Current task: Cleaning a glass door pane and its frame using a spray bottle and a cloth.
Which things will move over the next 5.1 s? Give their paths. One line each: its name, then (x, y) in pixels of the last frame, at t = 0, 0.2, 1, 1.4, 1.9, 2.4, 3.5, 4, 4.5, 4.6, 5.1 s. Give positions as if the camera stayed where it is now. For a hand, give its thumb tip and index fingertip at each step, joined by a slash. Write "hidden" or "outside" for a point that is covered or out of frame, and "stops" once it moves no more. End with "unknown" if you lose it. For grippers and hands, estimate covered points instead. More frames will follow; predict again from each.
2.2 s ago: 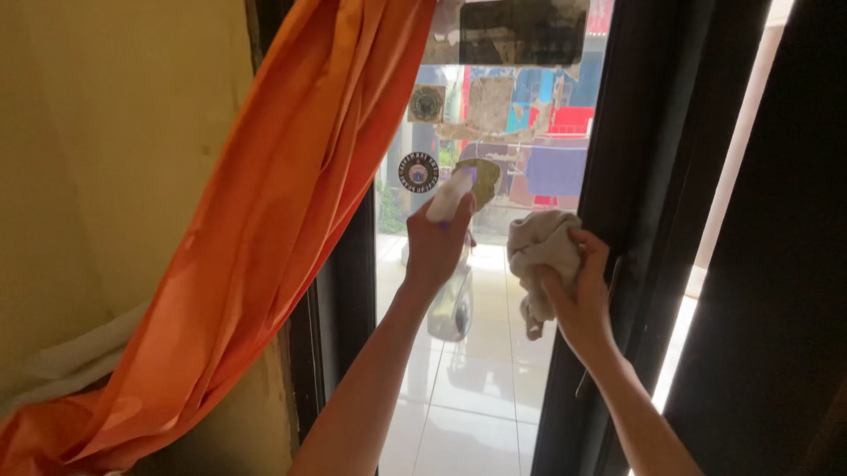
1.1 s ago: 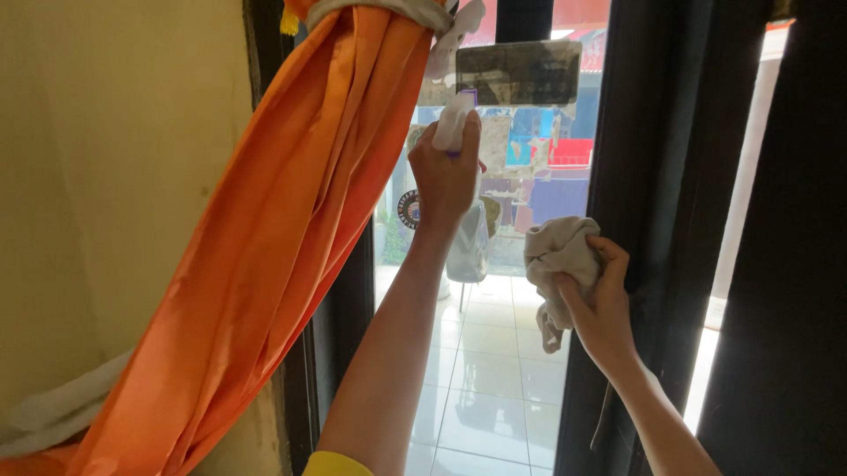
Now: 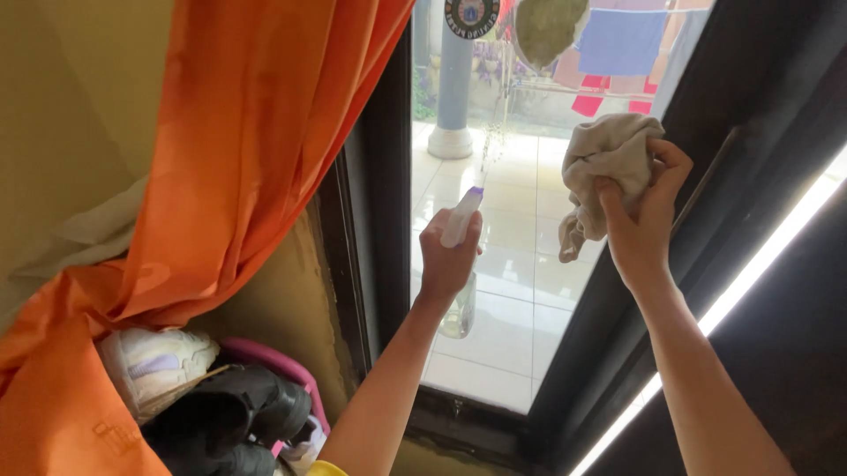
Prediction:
clear spray bottle with purple nozzle: (459, 275) (457, 316) (471, 367) (480, 378) (494, 395) (503, 382) (506, 399) stops
grey cleaning cloth: (606, 168) (594, 203) (555, 303) (538, 333) (546, 358) (549, 364) (547, 365) (554, 310) (601, 112) (604, 68) outside
left hand: (479, 215)/(480, 224) (472, 260)/(472, 270) (471, 338)/(465, 333) (476, 358)/(470, 352) (496, 400)/(483, 381) (516, 404)/(495, 377) (485, 402)/(489, 359) (503, 326)/(504, 279) (511, 168)/(505, 105) (510, 147)/(503, 81) (494, 118)/(482, 49)
right hand: (605, 180)/(650, 147) (594, 215)/(633, 183) (553, 314)/(579, 292) (536, 346)/(558, 325) (545, 370)/(566, 350) (549, 379)/(568, 358) (545, 379)/(567, 348) (566, 321)/(578, 299) (614, 126)/(660, 70) (621, 78)/(670, 12) (597, 17)/outside

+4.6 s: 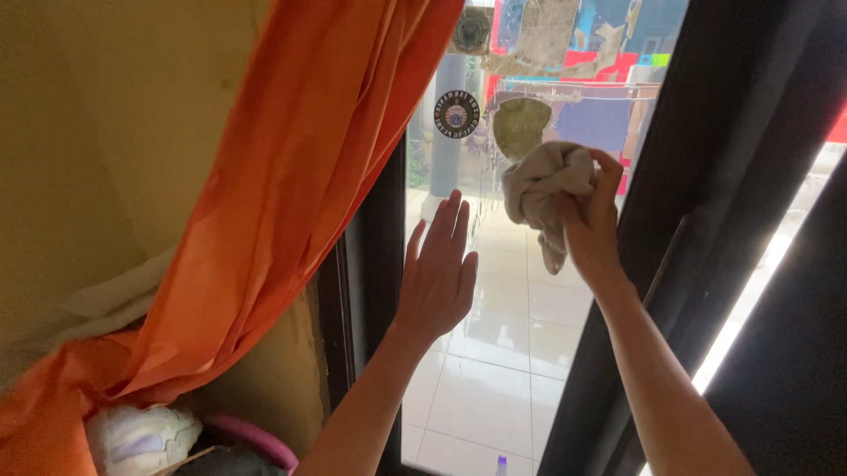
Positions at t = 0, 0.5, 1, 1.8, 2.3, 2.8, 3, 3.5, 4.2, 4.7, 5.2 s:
grey cleaning cloth: (547, 189) (539, 136) (476, 275) (463, 251) (555, 164) (443, 281) (454, 287) (520, 236) (589, 107) (494, 177) (543, 75)
left hand: (471, 254)/(463, 204) (458, 230)/(446, 180) (418, 236)/(403, 185) (397, 246)/(380, 196) (393, 257)/(377, 208) (387, 259)/(371, 212) (386, 260)/(371, 213) (411, 261)/(398, 214) (430, 241)/(417, 193) (422, 218)/(406, 171) (431, 214)/(417, 166)
right hand: (561, 197)/(589, 152) (537, 152)/(539, 119) (433, 294)/(418, 280) (457, 276)/(439, 255) (524, 200)/(527, 169) (425, 299)/(403, 283) (445, 305)/(418, 290) (508, 267)/(498, 239) (554, 134)/(583, 91) (485, 210)/(472, 183) (517, 106)/(534, 62)

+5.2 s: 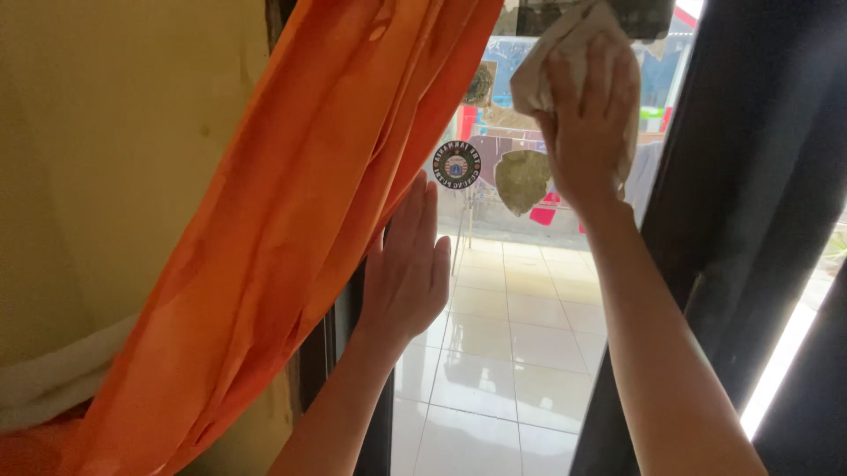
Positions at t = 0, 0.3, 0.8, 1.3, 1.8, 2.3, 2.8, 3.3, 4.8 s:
grey cleaning cloth: (572, 73) (555, 75) (533, 59) (563, 21) outside outside outside outside outside
orange tied-back curtain: (278, 238) (278, 238) (278, 238) (278, 238) (278, 238) (327, 106) (302, 90) (249, 59) (201, 59)
left hand: (445, 243)/(427, 183) (462, 217)/(448, 156) (495, 178)/(482, 117) (532, 128)/(520, 65) (592, 44)/outside outside outside outside outside
right hand: (537, 110)/(563, 57) (535, 130)/(532, 79) (510, 102)/(507, 57) (533, 72)/(530, 24) (561, 55)/outside (585, 21)/outside outside outside outside

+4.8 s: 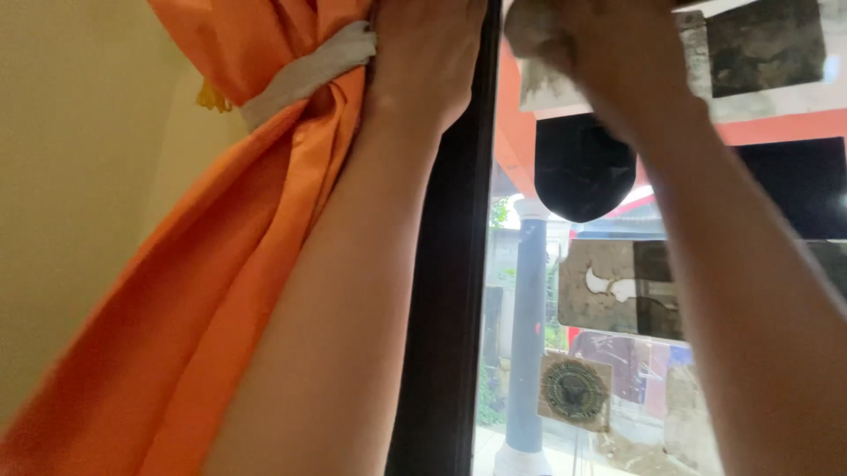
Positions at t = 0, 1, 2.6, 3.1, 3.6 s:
grey cleaning cloth: (545, 29) (533, 68) (511, 67) (445, 157) hidden
orange tied-back curtain: (199, 264) hidden (222, 304) (223, 300) (225, 296)
right hand: (552, 50)/(561, 25) (499, 125)/(504, 76) (478, 130)/(486, 59) (443, 225)/(424, 186) (436, 90)/(447, 30)

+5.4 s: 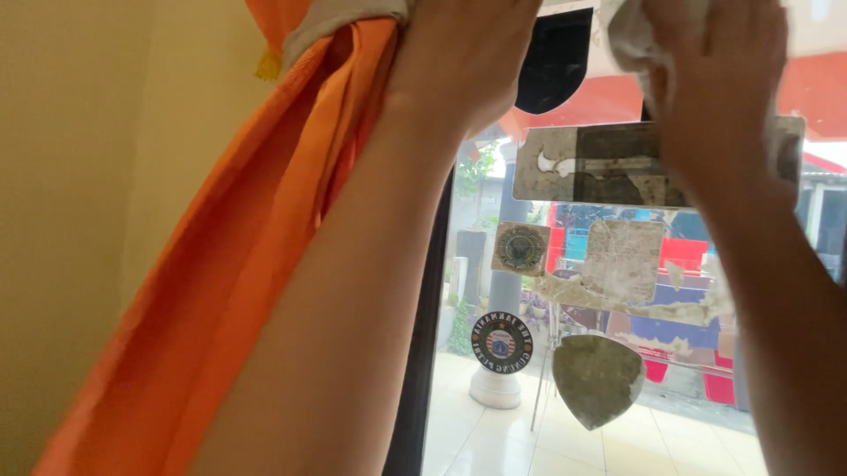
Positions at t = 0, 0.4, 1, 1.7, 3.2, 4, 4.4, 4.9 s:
grey cleaning cloth: (646, 37) (671, 62) (533, 144) (693, 112) (449, 210) (390, 317) (440, 242) (462, 239)
orange tied-back curtain: (238, 245) (225, 278) (190, 369) outside outside stops
right hand: (657, 74)/(660, 27) (654, 122)/(660, 60) (500, 218)/(489, 167) (728, 178)/(725, 122) (486, 248)/(483, 216) (418, 368)/(379, 332) (468, 283)/(461, 259) (486, 288)/(455, 259)

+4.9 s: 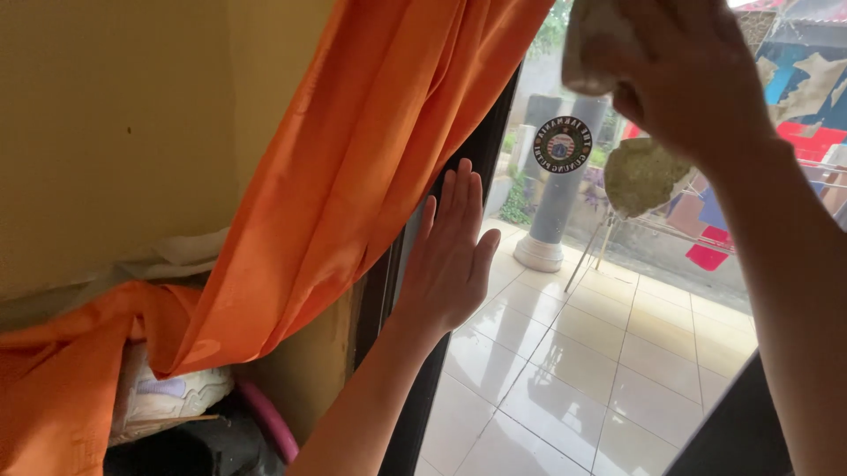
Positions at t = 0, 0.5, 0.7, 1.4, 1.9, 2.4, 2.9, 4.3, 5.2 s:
grey cleaning cloth: (602, 46) (643, 51) (667, 43) (762, 15) (559, 166) (512, 193) (553, 148) (650, 177) (750, 92)
left hand: (493, 232)/(471, 172) (509, 232)/(488, 174) (512, 231)/(491, 174) (508, 231)/(487, 174) (501, 242)/(477, 186) (478, 258)/(454, 205) (481, 260)/(458, 205) (488, 273)/(470, 221) (515, 275)/(499, 222)
right hand: (610, 99)/(593, 63) (662, 117)/(641, 70) (778, 46)/outside (786, 73)/(789, 25) (568, 199)/(558, 142) (523, 228)/(508, 178) (562, 194)/(553, 135) (623, 211)/(641, 158) (726, 130)/(792, 56)

